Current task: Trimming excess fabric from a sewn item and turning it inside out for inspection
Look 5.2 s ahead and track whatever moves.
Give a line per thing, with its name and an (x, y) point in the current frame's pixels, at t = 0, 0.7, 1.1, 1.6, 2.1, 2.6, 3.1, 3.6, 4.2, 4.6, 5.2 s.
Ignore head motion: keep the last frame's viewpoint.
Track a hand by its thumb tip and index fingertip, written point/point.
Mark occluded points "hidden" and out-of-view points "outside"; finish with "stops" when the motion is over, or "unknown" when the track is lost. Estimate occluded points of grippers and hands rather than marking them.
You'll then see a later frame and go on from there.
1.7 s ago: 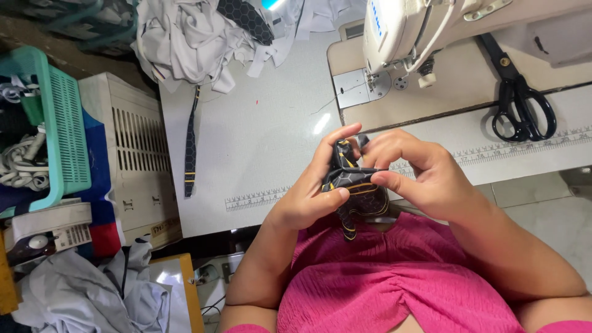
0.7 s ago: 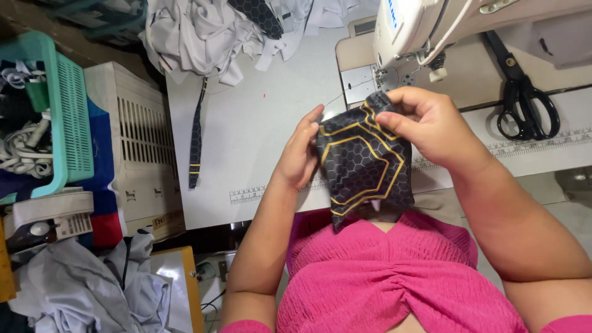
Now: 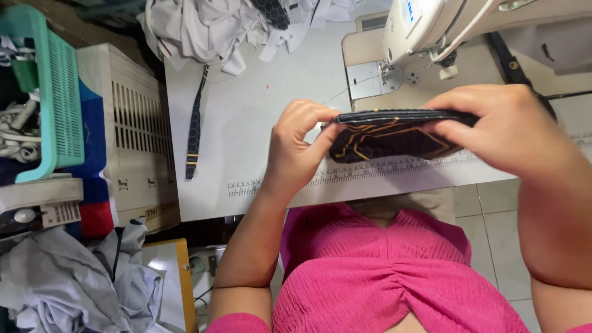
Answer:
black hexagon-patterned fabric pouch with white inside: (393, 133) (375, 140) (382, 143) (402, 125) (399, 144) (416, 167) (416, 178) (408, 174) (365, 155) (363, 153) (351, 146)
left hand: (342, 124)/(341, 121) (320, 160)/(327, 155) (373, 194)/(365, 158) (388, 153)/(390, 144) (376, 148)/(379, 143) (384, 170)/(388, 167) (352, 175)/(357, 181) (357, 168)/(350, 168) (310, 132)/(316, 128) (305, 133)/(311, 123) (299, 139)/(303, 134)
right hand: (434, 125)/(424, 113) (429, 158)/(424, 143) (426, 170)/(418, 161) (452, 159)/(467, 125) (402, 187)/(436, 111) (425, 184)/(446, 114) (427, 189)/(491, 122) (421, 191)/(485, 120) (403, 178)/(443, 108) (408, 182)/(441, 112) (410, 162)/(445, 106)

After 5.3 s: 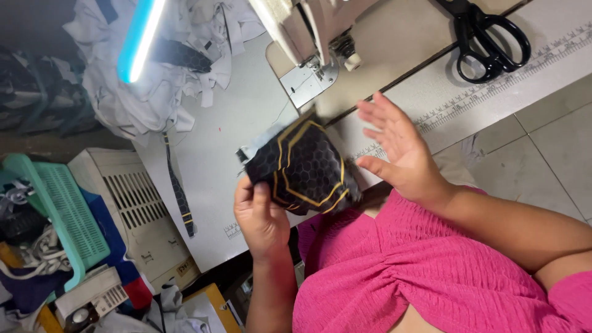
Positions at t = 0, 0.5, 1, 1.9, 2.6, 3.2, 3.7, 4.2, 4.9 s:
black hexagon-patterned fabric pouch with white inside: (301, 168) (330, 166) (302, 165) (313, 171) (324, 167) (315, 163) (316, 170) (337, 185) (349, 175)
left hand: (259, 182)/(260, 176) (331, 182)/(319, 169) (310, 179)/(315, 172) (299, 176)/(296, 183) (235, 166)/(236, 172) (301, 167)/(296, 146) (287, 146)/(259, 134) (288, 161)/(301, 162) (276, 151)/(295, 138)
right hand: (356, 161)/(376, 92) (338, 181)/(332, 130) (344, 172)/(355, 162) (351, 166)/(376, 178) (383, 150)/(412, 168) (341, 180)/(344, 186) (370, 170)/(364, 181) (342, 155)/(353, 90) (403, 149)/(375, 136)

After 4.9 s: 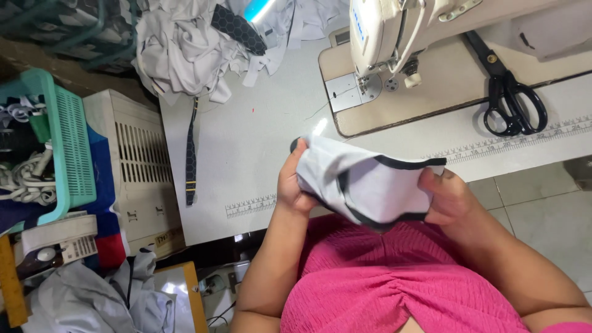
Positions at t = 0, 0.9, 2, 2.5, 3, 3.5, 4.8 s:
black hexagon-patterned fabric pouch with white inside: (365, 183) (363, 174) (362, 184) (366, 180) (356, 187) (356, 176) (337, 164)
left hand: (302, 143)/(323, 137) (338, 157)/(326, 135) (341, 149)/(347, 152) (342, 146)/(343, 152) (341, 151)/(338, 161) (317, 139)/(305, 125) (269, 133)/(259, 115)
right hand: (423, 172)/(398, 155) (494, 219)/(404, 186) (385, 139)/(377, 152) (391, 137)/(385, 149) (357, 164)/(351, 161) (380, 134)/(379, 130) (378, 130)/(379, 125)

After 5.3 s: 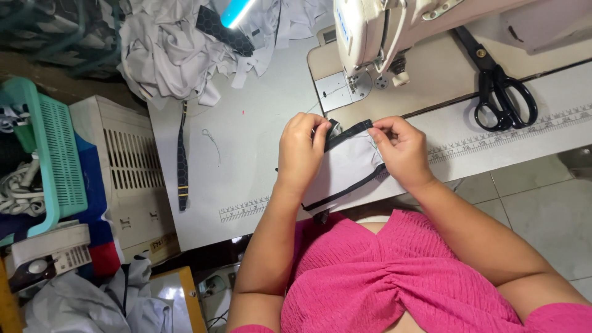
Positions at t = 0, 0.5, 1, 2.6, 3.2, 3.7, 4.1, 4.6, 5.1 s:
black hexagon-patterned fabric pouch with white inside: (344, 165) (346, 168) (343, 160) (334, 140) (332, 139) (333, 140) (333, 139) (370, 167) (332, 159)
large black tailor scissors: (491, 74) (491, 74) (491, 74) (514, 187) (416, 187) (415, 188) (454, 163) (539, 145) (436, 175)
left hand: (328, 124)/(325, 128) (336, 135)/(334, 138) (309, 118)/(315, 122) (314, 177)/(316, 176) (313, 177)/(316, 177) (307, 174)/(309, 171) (339, 198)/(341, 185) (345, 181)/(351, 180) (285, 131)/(292, 122)
right hand: (374, 129)/(375, 126) (371, 131)/(373, 128) (376, 128)/(378, 124) (559, 227)/(539, 195) (466, 217)/(452, 187) (463, 216)/(451, 187) (498, 200)/(487, 167) (557, 204)/(547, 173) (484, 206)/(473, 179)

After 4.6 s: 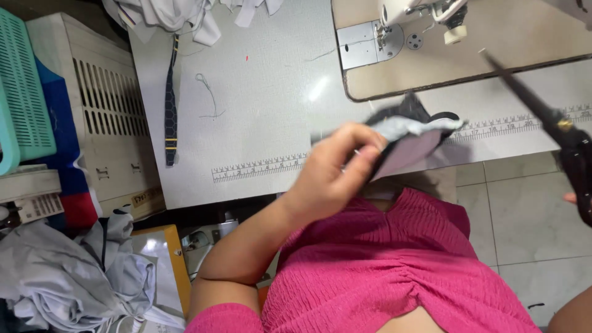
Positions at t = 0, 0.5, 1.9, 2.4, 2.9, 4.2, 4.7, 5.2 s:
black hexagon-patterned fabric pouch with white inside: (402, 139) (351, 125) (362, 131) (362, 130) (363, 130) (362, 121) stops
large black tailor scissors: (569, 134) (461, 155) (417, 150) (410, 146) (409, 138) (407, 149) (552, 93) (556, 28)
left hand: (372, 152)/(378, 152) (301, 84)/(312, 75) (353, 48)/(349, 53) (356, 58)/(354, 55) (351, 60)/(353, 56) (310, 59)/(313, 60) (344, 268)/(356, 242) unknown
right hand: (568, 198)/(564, 164) (502, 193)/(497, 163) (441, 181)/(418, 177) (445, 174)/(410, 179) (442, 166)/(409, 169) (434, 178)/(409, 178) (544, 142)/(554, 128) (538, 75)/(559, 65)

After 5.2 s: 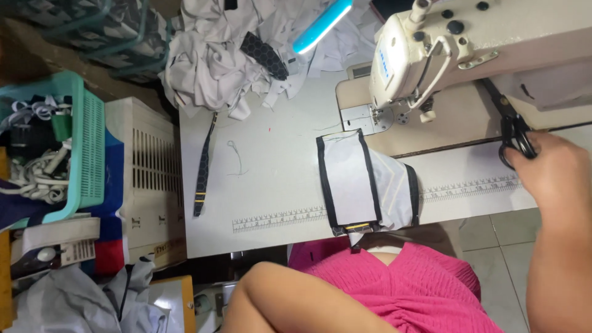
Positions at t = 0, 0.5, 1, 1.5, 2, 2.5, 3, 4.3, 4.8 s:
black hexagon-patterned fabric pouch with white inside: (364, 185) (373, 185) (362, 196) (352, 207) (380, 198) (384, 208) (384, 193) (385, 204) (388, 199)
right hand: (508, 151)/(524, 143) (462, 161)/(471, 146) (409, 195)/(406, 174) (421, 184)/(417, 168) (428, 162)/(430, 154) (411, 188)/(419, 165) (425, 175)/(428, 177) (401, 198)/(414, 177) (417, 167)/(426, 149)

